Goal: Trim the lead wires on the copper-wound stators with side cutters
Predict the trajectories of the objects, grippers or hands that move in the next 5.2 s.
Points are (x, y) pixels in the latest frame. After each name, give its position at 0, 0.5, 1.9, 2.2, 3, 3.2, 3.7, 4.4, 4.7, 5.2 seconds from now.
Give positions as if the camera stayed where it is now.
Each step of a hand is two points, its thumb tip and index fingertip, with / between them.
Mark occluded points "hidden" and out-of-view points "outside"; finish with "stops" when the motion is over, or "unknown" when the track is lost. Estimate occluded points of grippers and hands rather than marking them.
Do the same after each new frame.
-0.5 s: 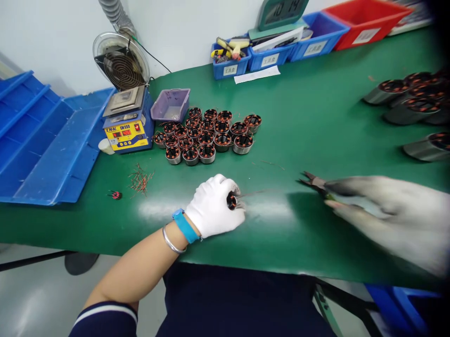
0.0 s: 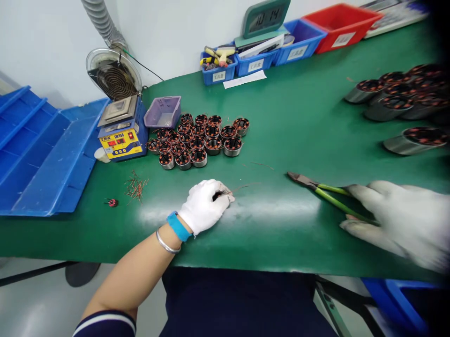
green-handled side cutters: (297, 196) (279, 208) (293, 186) stops
copper-wound stator: (219, 198) (218, 194) (322, 150) (383, 143) stops
copper-wound stator: (199, 157) (199, 157) (206, 175) (220, 188) (222, 188) (220, 189) (226, 191) (226, 192) (222, 192) (227, 194)
left hand: (228, 196)/(228, 200) (231, 193)/(233, 195) (209, 182)/(208, 178) (235, 196)/(217, 177) (232, 194)/(211, 158) (232, 195)/(209, 154) (232, 200)/(211, 154) (227, 203)/(229, 178) (235, 200)/(227, 178) (231, 197)/(233, 191)

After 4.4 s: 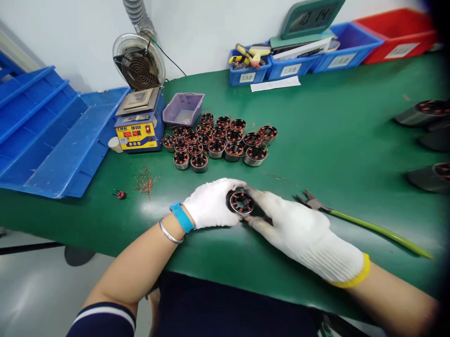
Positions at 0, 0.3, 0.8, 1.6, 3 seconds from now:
copper-wound stator: (240, 202) (237, 202) (243, 206) (243, 208) (256, 203)
left hand: (241, 215)/(246, 188) (252, 214)/(244, 188) (247, 209)/(250, 203) (249, 222)/(249, 200) (267, 227)/(260, 190)
right hand: (253, 213)/(247, 189) (256, 206)/(250, 205) (261, 207)/(264, 217) (244, 207)/(257, 217) (275, 210)/(279, 230)

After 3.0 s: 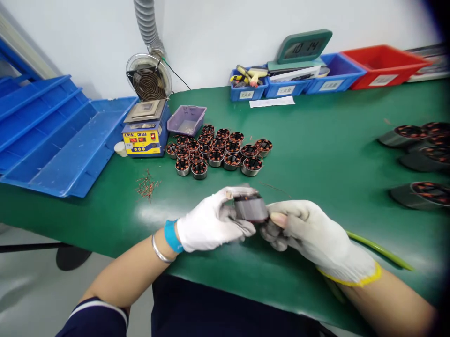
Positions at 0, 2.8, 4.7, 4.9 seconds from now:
green-handled side cutters: (337, 236) hidden (326, 225) (326, 225)
copper-wound stator: (250, 208) (225, 204) hidden (432, 180)
copper-wound stator: (199, 169) (199, 169) (198, 165) (204, 179)
left hand: (259, 230)/(255, 197) (233, 205)/(232, 209) (201, 175)/(198, 167) (212, 184)/(204, 182)

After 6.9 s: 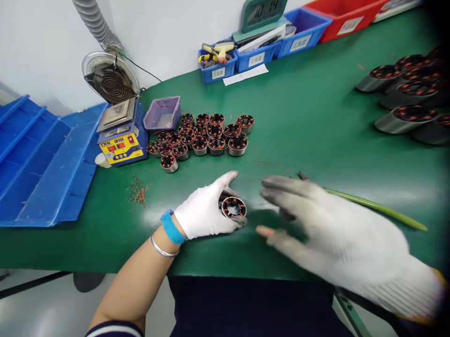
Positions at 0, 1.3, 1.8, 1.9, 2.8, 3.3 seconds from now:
copper-wound stator: (233, 209) (240, 209) (237, 208) (238, 205) (256, 225) (255, 232)
left hand: (242, 222)/(237, 172) (245, 211)/(244, 206) (250, 233)/(245, 191) (247, 216)/(239, 182) (262, 210)/(260, 231) (265, 226)/(248, 218)
right hand: (261, 218)/(256, 194) (248, 208)/(258, 214) (242, 214)/(254, 220) (245, 211)/(256, 219) (272, 222)/(292, 240) (269, 232)/(291, 251)

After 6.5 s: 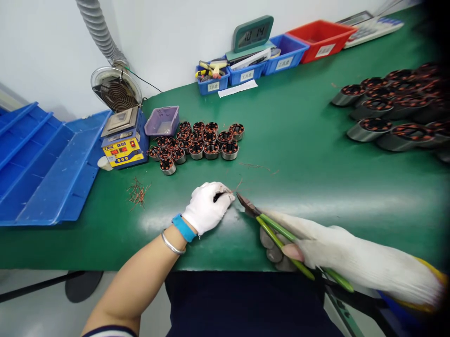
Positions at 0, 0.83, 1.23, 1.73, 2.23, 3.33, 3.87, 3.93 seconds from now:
green-handled side cutters: (259, 215) (257, 214) (301, 186) stops
copper-wound stator: (220, 198) (216, 207) (270, 176) (403, 156) stops
copper-wound stator: (167, 165) (167, 165) (173, 168) (224, 204) (220, 205) (225, 199) stops
left hand: (229, 194)/(231, 198) (180, 170)/(170, 159) (182, 171)/(175, 172) (229, 210)/(218, 197) (227, 224)/(225, 179) (239, 211)/(218, 167) (235, 213)/(226, 172) (233, 213)/(226, 172)
right hand: (279, 244)/(249, 214) (245, 225)/(240, 192) (264, 178)/(263, 158) (278, 215)/(265, 190) (235, 211)/(243, 205) (227, 192)/(227, 187) (242, 198)/(243, 180) (236, 210)/(237, 175)

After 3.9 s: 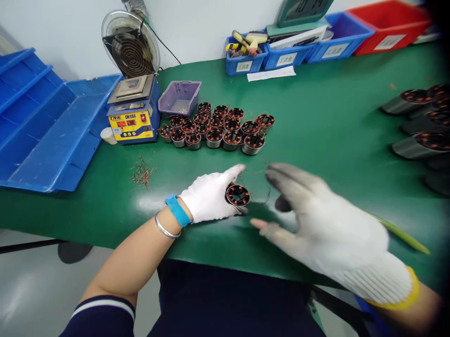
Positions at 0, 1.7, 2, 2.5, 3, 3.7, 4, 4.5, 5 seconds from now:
green-handled side cutters: (323, 194) (323, 194) (323, 194) (323, 194) (323, 194) (323, 194) (323, 194) (323, 194) (353, 191)
copper-wound stator: (238, 196) (247, 193) (249, 196) (285, 216) (291, 225) (253, 195) (250, 199) (246, 198) (241, 198)
left hand: (245, 211)/(244, 166) (250, 201)/(243, 171) (254, 187)/(239, 180) (255, 190)/(243, 214) (299, 291)/(274, 246) (264, 205)/(254, 177) (259, 208)/(253, 181) (268, 219)/(252, 166) (244, 195)/(241, 194)
right hand: (252, 208)/(259, 171) (259, 201)/(256, 208) (269, 202)/(268, 213) (296, 216)/(304, 237) (306, 208)/(299, 235) (275, 202)/(269, 181) (296, 195)/(281, 193) unknown

